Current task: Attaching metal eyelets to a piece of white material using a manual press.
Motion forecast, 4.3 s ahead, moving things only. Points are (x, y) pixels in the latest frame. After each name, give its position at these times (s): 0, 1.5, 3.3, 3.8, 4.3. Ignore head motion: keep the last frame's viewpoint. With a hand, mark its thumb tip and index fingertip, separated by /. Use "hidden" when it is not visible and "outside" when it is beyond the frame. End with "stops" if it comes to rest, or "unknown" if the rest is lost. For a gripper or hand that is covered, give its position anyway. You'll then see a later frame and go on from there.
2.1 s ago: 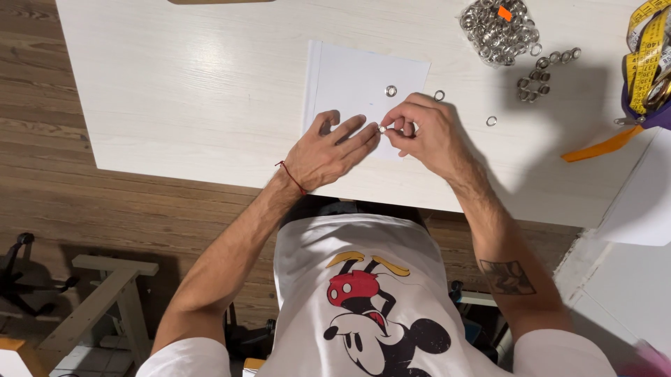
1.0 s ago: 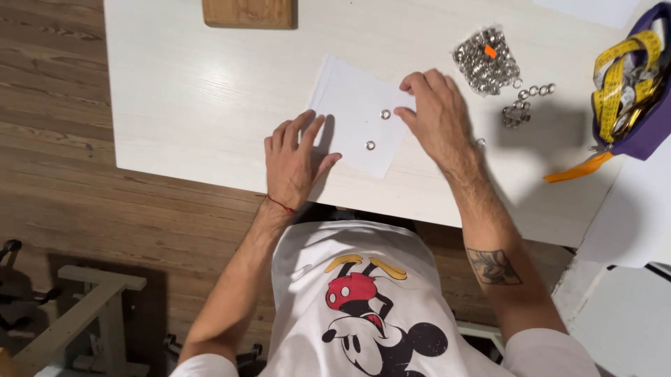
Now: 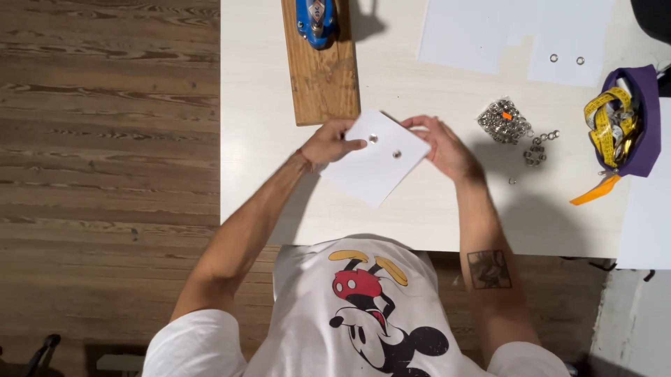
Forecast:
white square of material: (375, 157) (302, 49) (315, 41) (318, 45) (317, 53)
left hand: (368, 145)/(371, 132) (281, 44)/(277, 32) (328, 24)/(320, 18) (330, 28)/(322, 18) (328, 37)/(318, 23)
right hand: (430, 118)/(405, 121) (323, 15)/(332, 5) unknown

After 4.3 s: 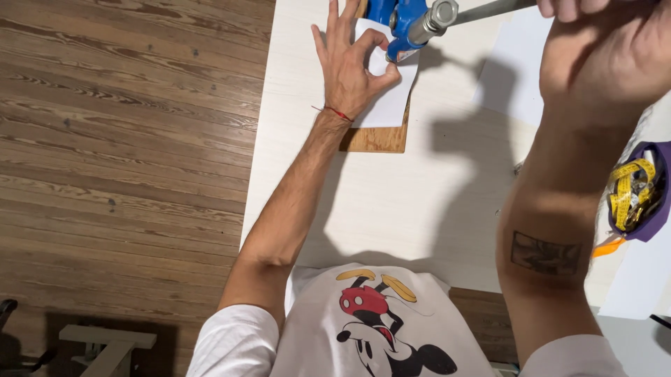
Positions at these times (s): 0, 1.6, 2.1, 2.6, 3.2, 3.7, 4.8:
white square of material: (384, 90) (366, 74) (366, 74) (367, 75) (362, 92) (383, 152) (414, 185)
metal press lever: (498, 8) hidden outside outside stops
silver metal eyelet: hidden hidden hidden hidden (379, 89) (405, 162) (444, 244)
left hand: (389, 66)/(383, 51) outside outside (336, 16)/outside (338, 89)/(329, 64) (347, 159)/(332, 141) (307, 249)/(342, 245)

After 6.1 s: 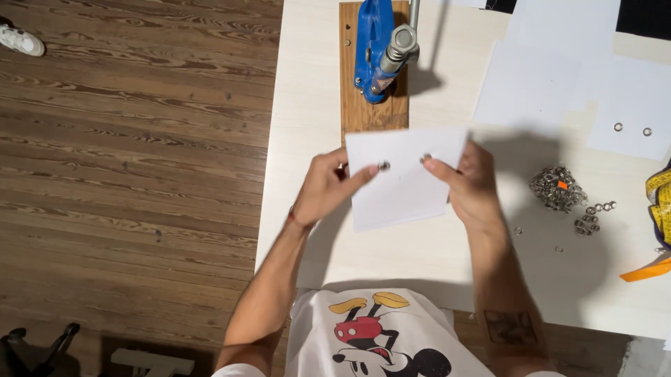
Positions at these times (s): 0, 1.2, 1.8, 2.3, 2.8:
white square of material: (404, 178) (394, 107) (388, 112) (395, 110) (396, 108)
metal press lever: (414, 13) (414, 13) (414, 13) (405, 13) (387, 15)
silver metal eyelet: (426, 158) (412, 85) (404, 84) (408, 86) (410, 82)
left hand: (381, 171)/(363, 177) (365, 86)/(348, 106) (378, 88)/(371, 79) (381, 90)/(370, 84) (384, 94)/(371, 82)
right hand: (422, 156)/(436, 149) (412, 88)/(427, 67) (427, 48)/(457, 13) unknown

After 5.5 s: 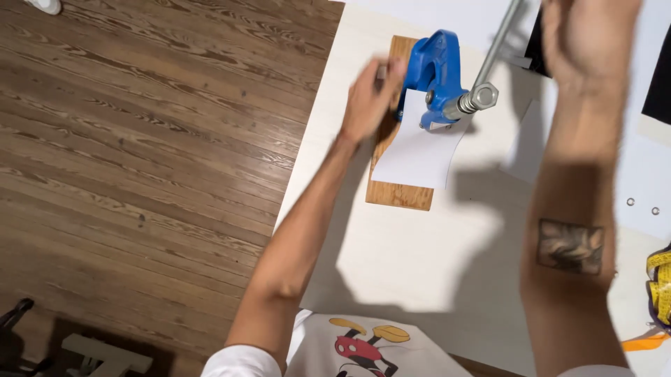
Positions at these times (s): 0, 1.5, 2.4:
white square of material: (419, 149) (425, 280) (418, 276)
left hand: (398, 69)/(403, 67) (386, 322)/(400, 303) (395, 265)/(393, 217)
right hand: outside (417, 327)/(418, 309) (436, 275)/(456, 261)

